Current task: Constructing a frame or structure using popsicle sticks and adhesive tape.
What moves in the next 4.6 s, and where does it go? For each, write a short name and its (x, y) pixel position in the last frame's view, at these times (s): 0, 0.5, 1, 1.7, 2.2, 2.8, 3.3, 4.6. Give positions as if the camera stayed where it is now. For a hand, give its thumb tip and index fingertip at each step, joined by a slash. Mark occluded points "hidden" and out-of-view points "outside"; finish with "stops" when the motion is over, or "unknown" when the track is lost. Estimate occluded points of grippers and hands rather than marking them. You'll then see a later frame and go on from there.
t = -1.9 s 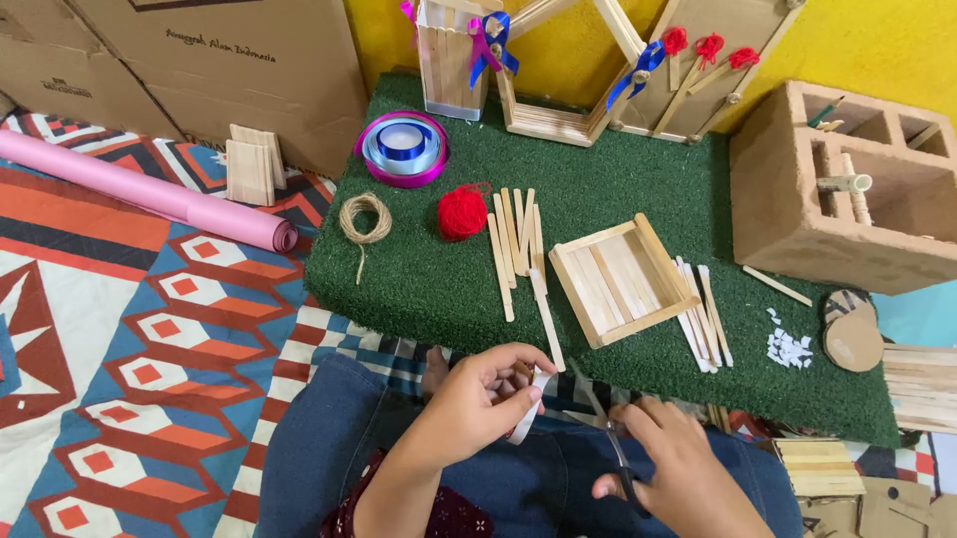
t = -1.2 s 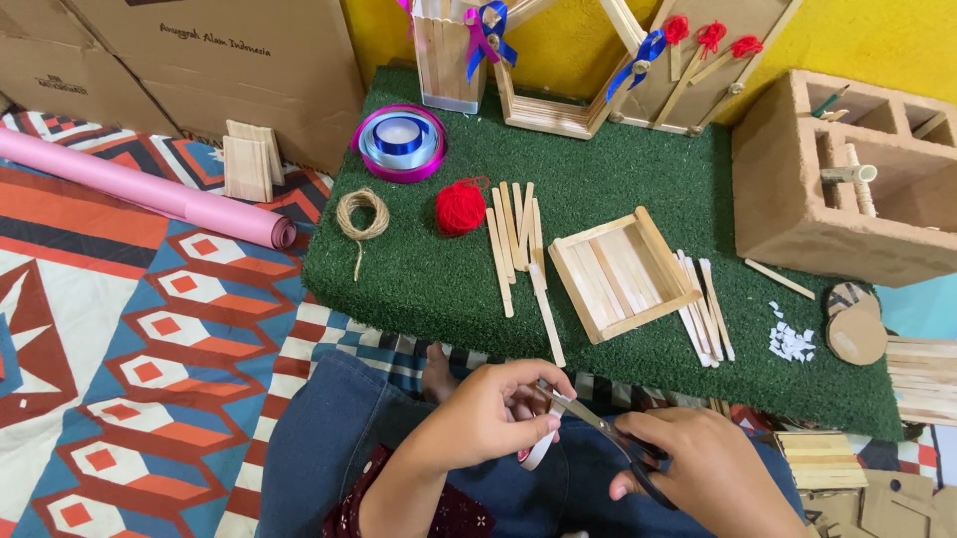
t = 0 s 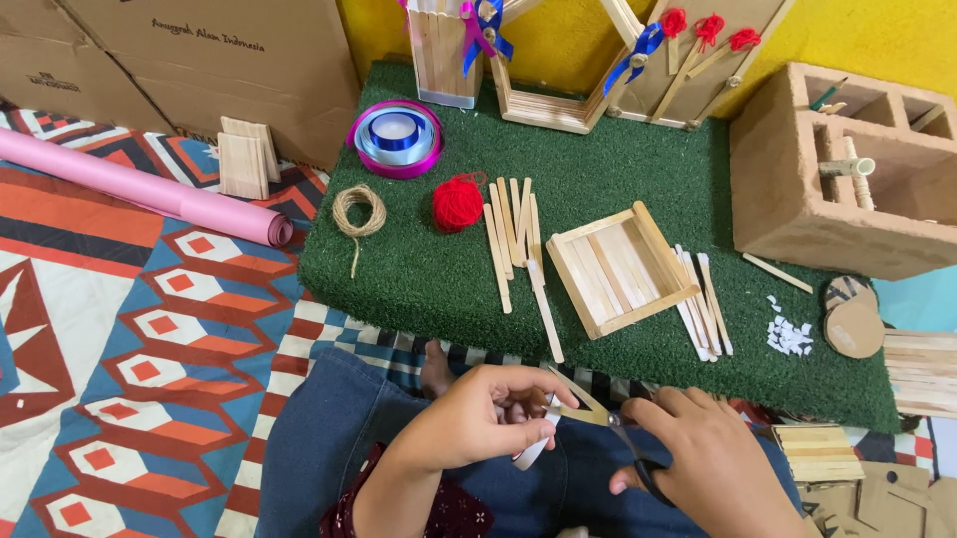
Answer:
white tape roll: (537, 432) (538, 434) (541, 436) (535, 394) (541, 396) (517, 374) (475, 341) (489, 344)
black-handled scissors: (615, 423) (607, 432) (605, 431) (642, 275) (632, 274) stops
wooden popsicle stick: (546, 311) (546, 311) (546, 311) (546, 311) (546, 311) (546, 311) (532, 329) (518, 360)
left hand: (544, 433)/(571, 408) (549, 434)/(572, 406) (548, 443)/(582, 397) (536, 406)/(554, 336) (539, 411)/(561, 335) (519, 379)/(505, 292) (501, 350)/(501, 304) (537, 368)/(532, 357)
right hand: (603, 489)/(632, 414) (605, 492)/(628, 442) (612, 490)/(638, 450) (659, 327)/(672, 296) (607, 341)/(609, 325) (562, 363)/(563, 343) (552, 355)/(555, 337) (576, 378)/(575, 372)

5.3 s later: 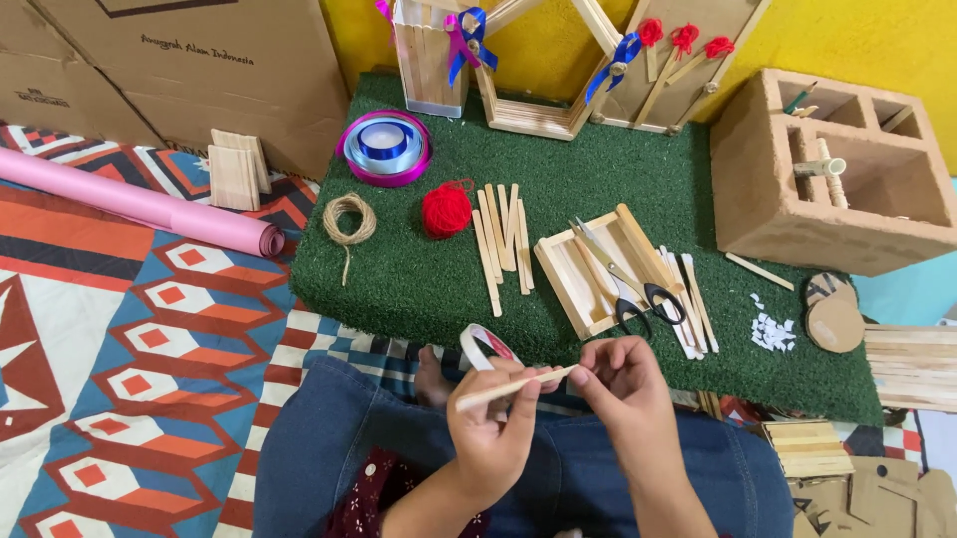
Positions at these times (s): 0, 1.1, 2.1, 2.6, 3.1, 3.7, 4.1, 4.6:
white tape roll: (487, 353) (537, 355) (542, 361) (534, 388) (535, 391) (543, 420) (546, 427) (546, 428)
black-handled scissors: (619, 273) (619, 273) (619, 273) (624, 278) (655, 356) (607, 420) stops
wooden popsicle stick: (516, 387) (695, 310) stops
left hand: (541, 386)/(538, 378) (547, 385)/(556, 350) (549, 400)/(567, 371) (535, 383)/(550, 355) (538, 387)/(547, 350) (544, 422)/(564, 389) (551, 431)/(570, 401) (554, 435)/(571, 403)
right hand: (578, 378)/(612, 368) (665, 361)/(666, 361) (576, 395)/(575, 382) (649, 328)/(665, 301) (670, 397)/(655, 334) (619, 478)/(620, 422) (611, 488)/(622, 423) (604, 493)/(613, 419)

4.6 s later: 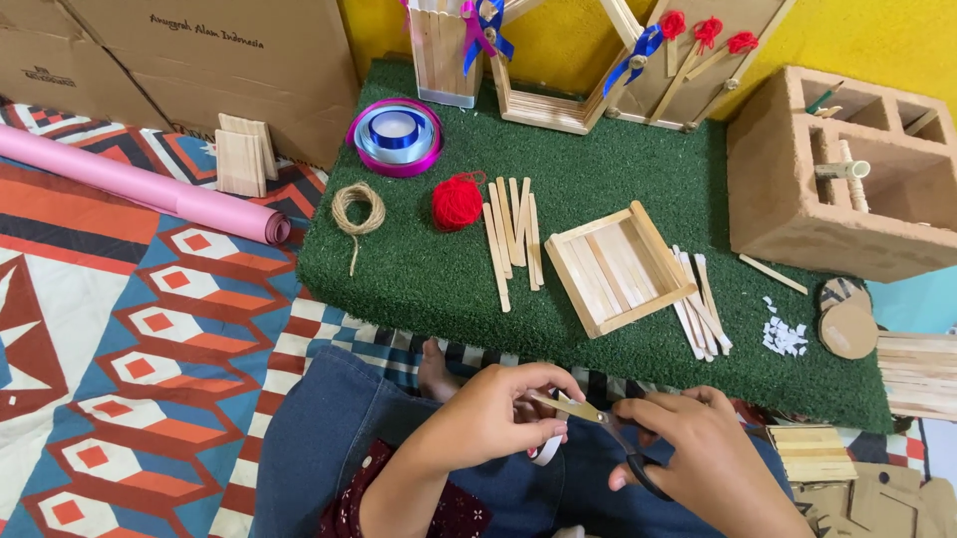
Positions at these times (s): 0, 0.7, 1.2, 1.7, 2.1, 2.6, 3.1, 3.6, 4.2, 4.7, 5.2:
white tape roll: (550, 429) (554, 431) (557, 433) (545, 406) (548, 403) (556, 395) (496, 357) (421, 337) (477, 338) (491, 347) (523, 381)
black-handled scissors: (607, 421) (608, 423) (615, 427) (655, 304) (630, 277) stops
wooden popsicle stick: hidden hidden hidden hidden hidden hidden hidden (508, 266) (536, 290) (520, 359) (540, 420)
left hand: (558, 436)/(576, 404) (562, 436)/(580, 407) (558, 445)/(582, 409) (549, 422)/(567, 362) (549, 417)/(569, 361) (555, 403)/(568, 335) (491, 351)/(482, 280) (441, 330)/(419, 287) (497, 330)/(483, 286) (520, 357)/(512, 325) (549, 413)/(566, 380)
right hand: (606, 494)/(617, 420) (608, 498)/(621, 427) (605, 496)/(631, 418) (669, 345)/(705, 322) (639, 337)/(680, 310) (575, 357)/(582, 345) (537, 315)/(545, 286) (527, 314)/(522, 269) (540, 326)/(550, 301) (517, 462)/(512, 442) (597, 381)/(594, 376)

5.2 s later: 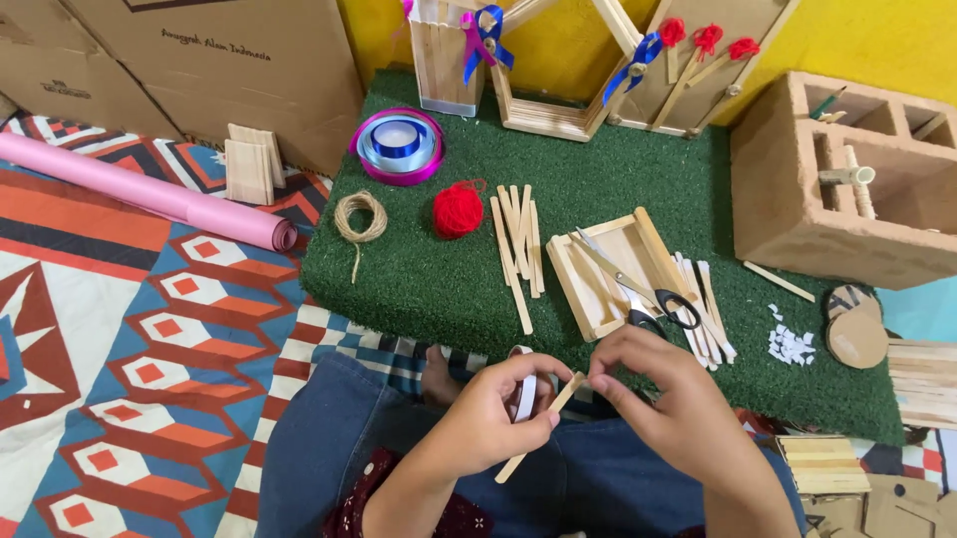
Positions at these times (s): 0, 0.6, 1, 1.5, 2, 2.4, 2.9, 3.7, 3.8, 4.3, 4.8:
white tape roll: (525, 389) (522, 385) (522, 383) (516, 380) (523, 374) (512, 361) (527, 389) (555, 389) (548, 416) (539, 395) (536, 387)
black-handled scissors: (625, 282) (625, 282) (625, 282) (625, 282) (625, 282) (625, 282) (625, 282) (625, 282) (625, 282) (625, 280) (684, 297)
wooden popsicle stick: (541, 427) (541, 423) (542, 423) (561, 422) (573, 398) (709, 315) (713, 311) (723, 307) stops
left hand: (552, 420)/(568, 387) (552, 419)/(567, 375) (553, 417)/(568, 373) (545, 425)/(569, 388) (553, 394)/(552, 346) (519, 390)/(533, 328) (524, 409)/(558, 372) (555, 421)/(561, 366) (549, 420)/(568, 376) (540, 392)/(548, 354) (541, 392)/(544, 343)
right hand: (599, 389)/(596, 383) (581, 384)/(583, 379) (579, 384)/(580, 377) (582, 386)/(601, 375) (554, 423)/(569, 379) (679, 374)/(709, 341) (697, 336)/(714, 329) (566, 399)/(572, 387) (565, 405)/(568, 390) (654, 331)/(667, 298) (694, 355)/(688, 285)

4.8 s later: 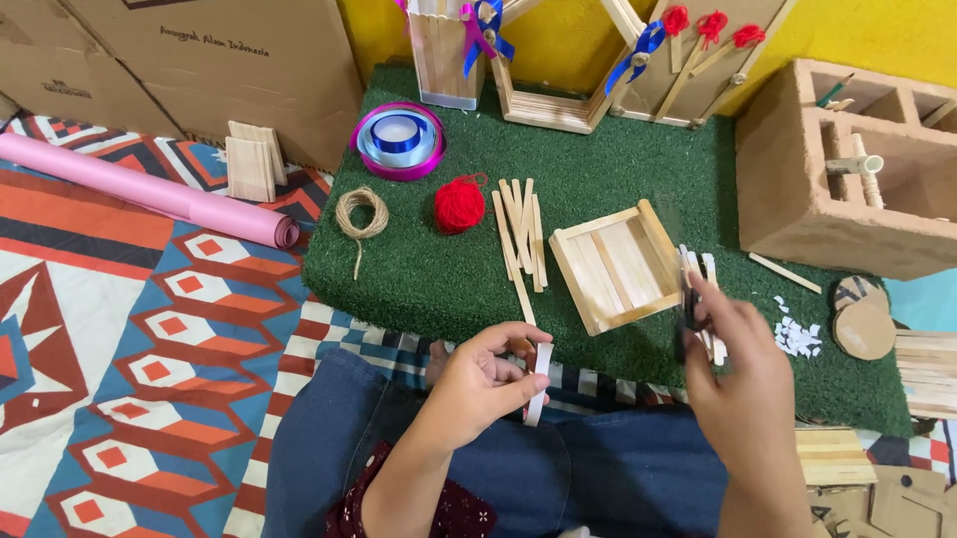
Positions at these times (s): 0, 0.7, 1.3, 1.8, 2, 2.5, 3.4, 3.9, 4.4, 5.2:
white tape roll: (537, 383) (546, 403) (557, 426) (555, 439) (554, 426) (551, 405) (551, 397) (568, 390) (567, 375) (560, 375)
black-handled scissors: (686, 291) (619, 422) (615, 421) (626, 430) (663, 356) (620, 270) (631, 280) stops
wooden popsicle stick: (712, 278) (712, 278) (712, 278) (712, 278) (712, 278) (712, 278) (712, 278) (781, 302) (563, 379) (563, 396)
left hand: (543, 388)/(545, 339) (550, 421)/(566, 371) (559, 442)/(580, 400) (551, 465)/(581, 424) (544, 452)/(565, 398) (545, 418)/(558, 362) (549, 394)/(547, 304) (558, 380)/(569, 349) (565, 381)/(576, 372) (574, 392)/(580, 382)
right hand: (697, 350)/(690, 280) (602, 492)/(630, 417) (615, 487)/(628, 418) (627, 494)/(644, 403) (699, 424)/(694, 362) (647, 313)/(649, 293) (685, 358)/(689, 347) (744, 359)/(791, 353) (633, 398)/(631, 391) (594, 400)/(594, 394)

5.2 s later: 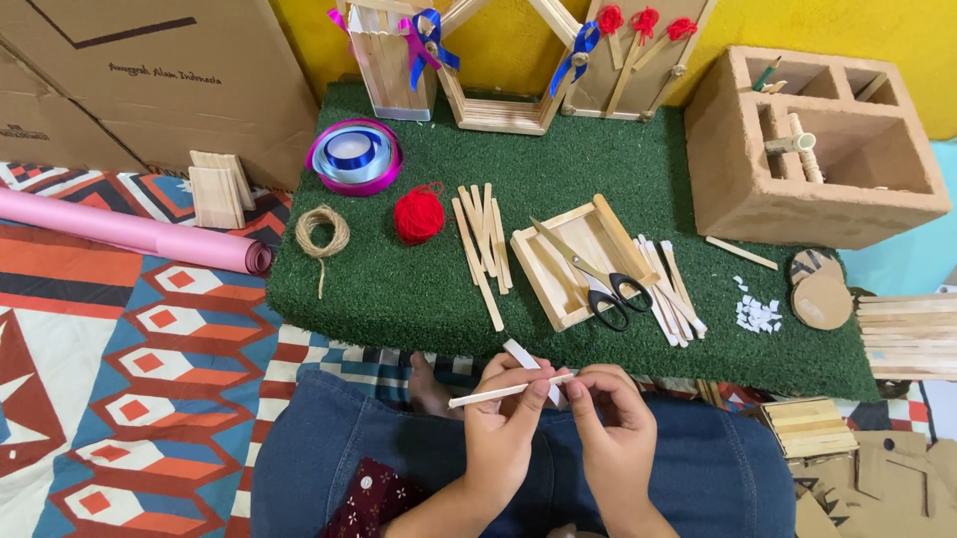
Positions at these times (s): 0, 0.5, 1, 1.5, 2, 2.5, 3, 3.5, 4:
white tape roll: (532, 371) (528, 371) (554, 381) (598, 463) (570, 430) (550, 422) (440, 394) (466, 413) (458, 411)
black-handled scissors: (583, 267) (583, 267) (583, 267) (583, 267) (583, 267) (583, 267) (583, 267) (574, 258) (615, 270)
wooden popsicle stick: (510, 390) (512, 422) (516, 438) (702, 312) (719, 322) (719, 322) (719, 322) hidden hidden
left hand: (547, 386)/(553, 376) (564, 401)/(564, 392) (586, 440)/(580, 376) (577, 467)/(621, 429) (553, 418)/(568, 389) (536, 412)/(540, 383) (443, 381)/(441, 348) (468, 404)/(464, 355) (466, 405)/(463, 351)
right hand: (570, 392)/(570, 386) (574, 391)/(581, 391) (610, 411)/(604, 396) (695, 322)/(707, 314) (719, 386)/(722, 381) (723, 383)/(724, 381) (699, 375)/(695, 363) (598, 288)/(612, 249) (630, 310)/(614, 261)

